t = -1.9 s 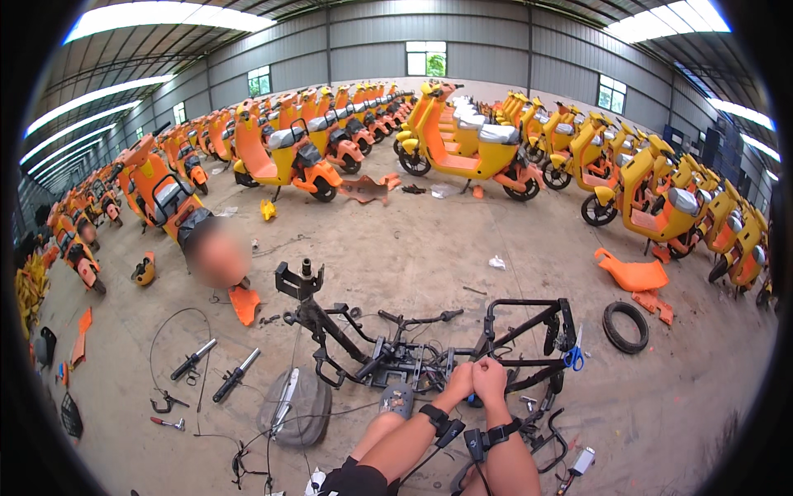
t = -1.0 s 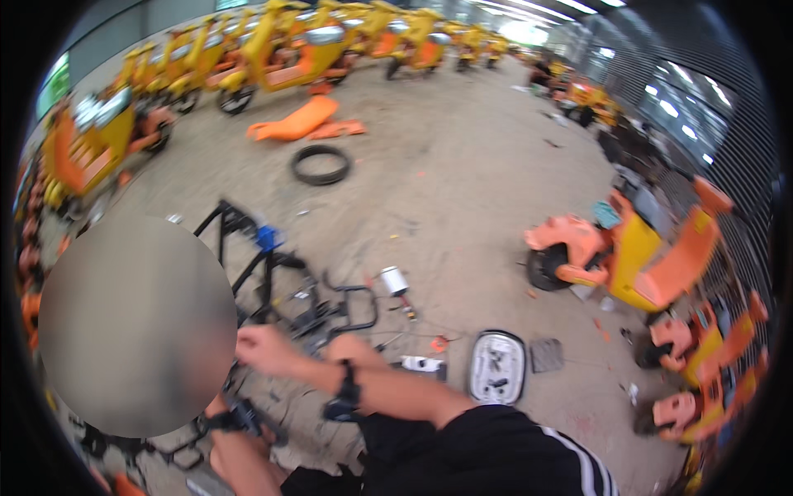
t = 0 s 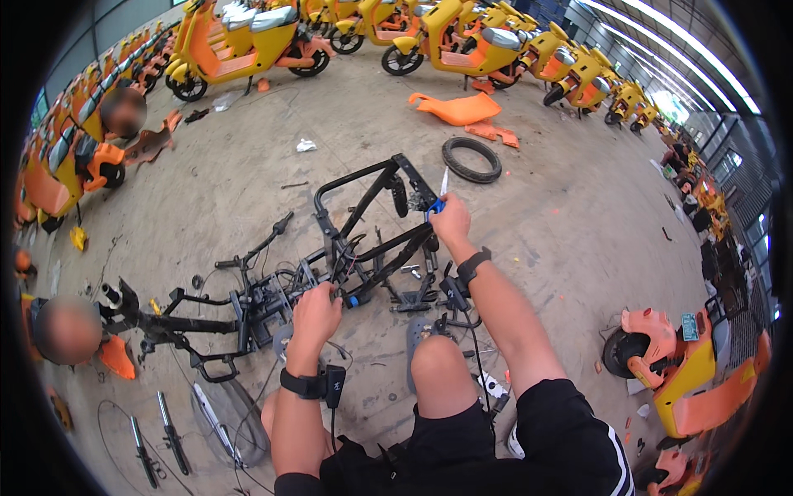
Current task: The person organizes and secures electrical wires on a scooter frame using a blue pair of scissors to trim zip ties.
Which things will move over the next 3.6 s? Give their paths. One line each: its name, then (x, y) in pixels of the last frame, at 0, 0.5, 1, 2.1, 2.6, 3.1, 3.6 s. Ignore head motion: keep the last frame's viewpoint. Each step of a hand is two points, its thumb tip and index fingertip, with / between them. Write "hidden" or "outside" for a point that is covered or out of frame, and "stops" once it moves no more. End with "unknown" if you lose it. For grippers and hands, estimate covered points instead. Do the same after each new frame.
blue-handled scissors: (441, 198) (529, 286) (425, 381) (321, 290) (334, 285) (321, 283) (315, 281)
black electrical cable: (335, 284) (330, 283) (332, 281) (324, 281) (318, 278) (316, 276) (323, 277)
left hand: (338, 300)/(331, 292) (335, 294)/(333, 290) (331, 300)/(323, 280) (326, 283)/(324, 300) (316, 280)/(315, 297) (314, 280)/(308, 298) (322, 281)/(312, 300)
right hand: (437, 213)/(442, 200) (555, 294)/(531, 282) (421, 392)/(386, 378) (328, 311)/(320, 284) (328, 295)/(333, 280) (326, 304)/(331, 304) (327, 304)/(336, 305)

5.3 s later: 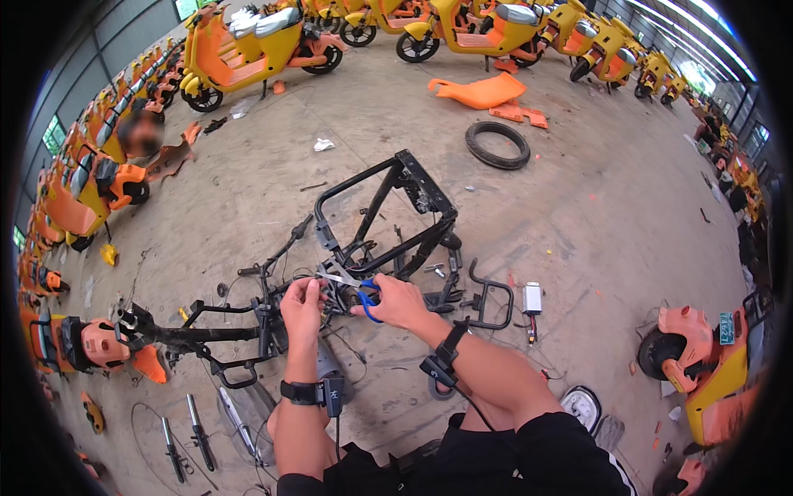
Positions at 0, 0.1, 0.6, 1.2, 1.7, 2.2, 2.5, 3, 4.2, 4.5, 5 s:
blue-handled scissors: (356, 284) (351, 288) (342, 290) (342, 271) (346, 263) (346, 265) (350, 266) (356, 265) (355, 272) stops
black electrical cable: (321, 283) (319, 284) (318, 290) (333, 305) (345, 307) (346, 300) (345, 300) (350, 296) (348, 289) (355, 286) (348, 287)
left hand: (313, 281)/(319, 281) (310, 282)/(315, 283) (308, 292)/(311, 293) (329, 310)/(330, 316) (344, 318)/(341, 318) (344, 306)/(345, 312) (340, 309)/(339, 308) (343, 296)/(339, 295) (340, 284)/(349, 290) (346, 284)/(350, 295) (348, 284)/(354, 298)
right hand: (356, 313)/(380, 290) (350, 317)/(374, 295) (339, 318)/(361, 301) (340, 291)/(356, 301) (341, 282)/(354, 292) (345, 283)/(354, 294) (346, 285)/(354, 295) (348, 283)/(354, 296) (346, 276)/(356, 293) stops

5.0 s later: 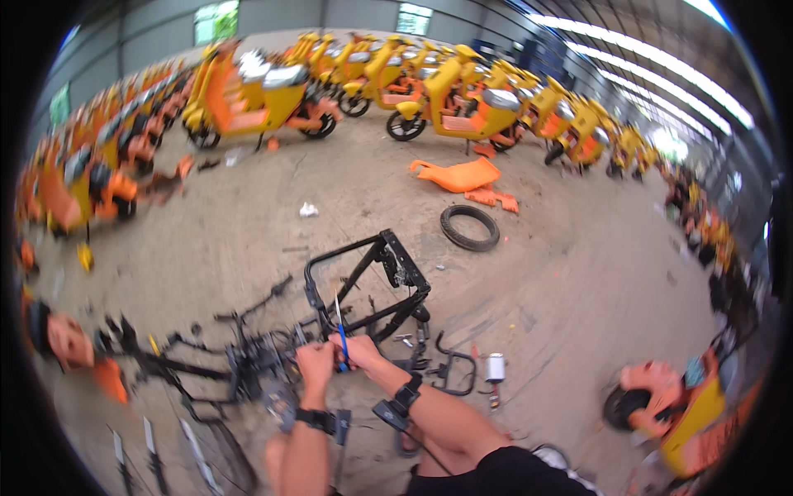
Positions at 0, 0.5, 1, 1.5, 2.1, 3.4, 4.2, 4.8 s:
blue-handled scissors: (342, 332) (356, 323) (336, 339) (335, 339) (343, 343) (344, 344) (337, 344) (364, 340)
black electrical cable: (332, 343) (340, 341) (328, 344) (326, 353) (337, 348) (305, 350) stops
left hand: (333, 341)/(337, 354) (331, 344)/(325, 347) (324, 341)/(324, 348) (319, 348)/(322, 357) (334, 349)/(339, 350) (300, 357)/(297, 354) stops
right hand: (338, 335)/(342, 352) (347, 334)/(349, 346) (332, 344)/(338, 352) (327, 351)/(332, 357) (337, 362)/(338, 359) (353, 368)/(364, 341) (352, 363)/(361, 341) (372, 358)/(383, 347)

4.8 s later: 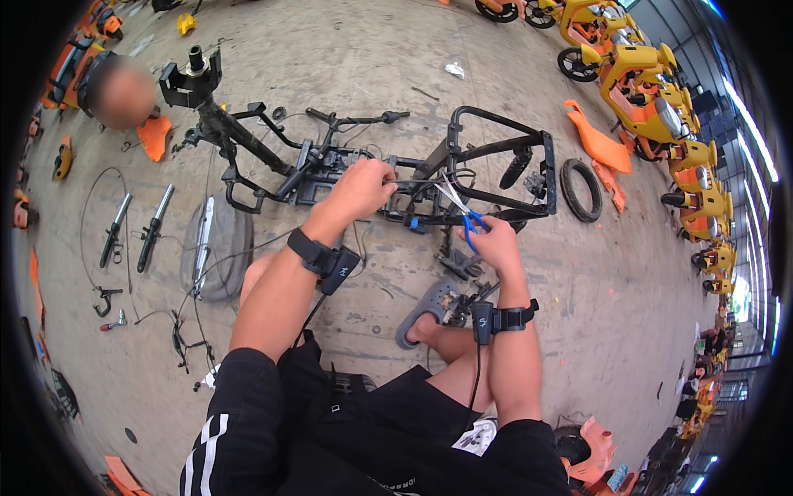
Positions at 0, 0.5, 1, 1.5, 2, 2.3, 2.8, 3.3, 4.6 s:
blue-handled scissors: (465, 211) (468, 209) (480, 193) (470, 194) (476, 197) (482, 204) (477, 206) (471, 211) (461, 220)
black electrical cable: (409, 181) (425, 186) (439, 216) (435, 217) (440, 219) (449, 221) (450, 205) (450, 213) (424, 201)
left hand: (394, 187)/(390, 181) (410, 189)/(404, 185) (426, 226)/(421, 228) (426, 239)/(420, 236) (433, 243)/(426, 240) (441, 238)/(437, 232) (445, 199)/(445, 201) (449, 207)/(450, 210) (409, 204)/(409, 196)
right hand: (462, 232)/(475, 229) (459, 226)/(471, 226) (457, 196)/(459, 198) (449, 197)/(446, 202) (451, 205)/(451, 208) (458, 211)/(456, 212) (452, 209)/(452, 216) (450, 217)/(448, 222) (472, 242)/(479, 233)

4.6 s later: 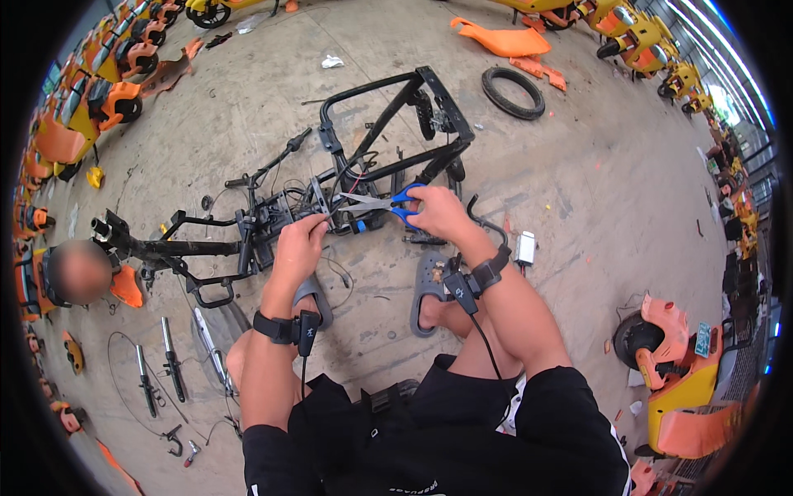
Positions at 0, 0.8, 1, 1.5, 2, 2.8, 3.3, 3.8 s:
blue-handled scissors: (385, 203) (393, 203) (394, 204) (399, 183) (368, 201) (367, 195) stops
black electrical cable: (337, 211) (332, 194) (334, 195) (342, 183) (355, 202) (352, 196) stops
left hand: (324, 223)/(322, 216) (322, 209)/(320, 206) (320, 204)/(320, 204) (337, 195)/(347, 194) (354, 208)/(356, 204) (349, 204)/(350, 195) stops
right hand: (408, 217)/(411, 203) (401, 225)/(410, 217) (403, 226)/(410, 216) (403, 207)/(414, 198) (382, 224)/(399, 197) (378, 224)/(393, 190) (386, 216)/(401, 198) (388, 213)/(404, 205)

